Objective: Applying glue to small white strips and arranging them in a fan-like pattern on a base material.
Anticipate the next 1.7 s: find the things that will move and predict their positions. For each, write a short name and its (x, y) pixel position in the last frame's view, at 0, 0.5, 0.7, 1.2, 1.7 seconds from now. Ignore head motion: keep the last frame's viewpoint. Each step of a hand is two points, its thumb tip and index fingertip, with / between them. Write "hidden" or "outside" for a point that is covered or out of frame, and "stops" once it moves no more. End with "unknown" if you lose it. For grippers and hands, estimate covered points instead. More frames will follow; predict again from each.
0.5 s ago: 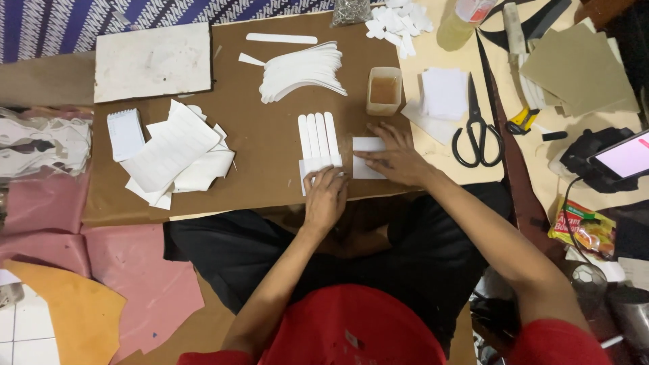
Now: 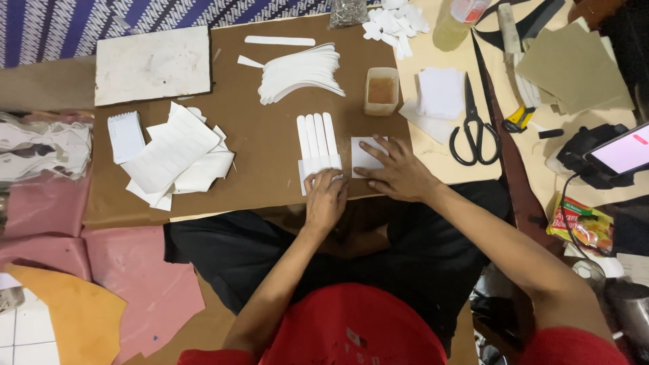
right hand: (369, 182)/(357, 169) (364, 156)/(356, 141) (361, 152)/(356, 139) (371, 188)/(360, 176) (366, 159)/(359, 145)

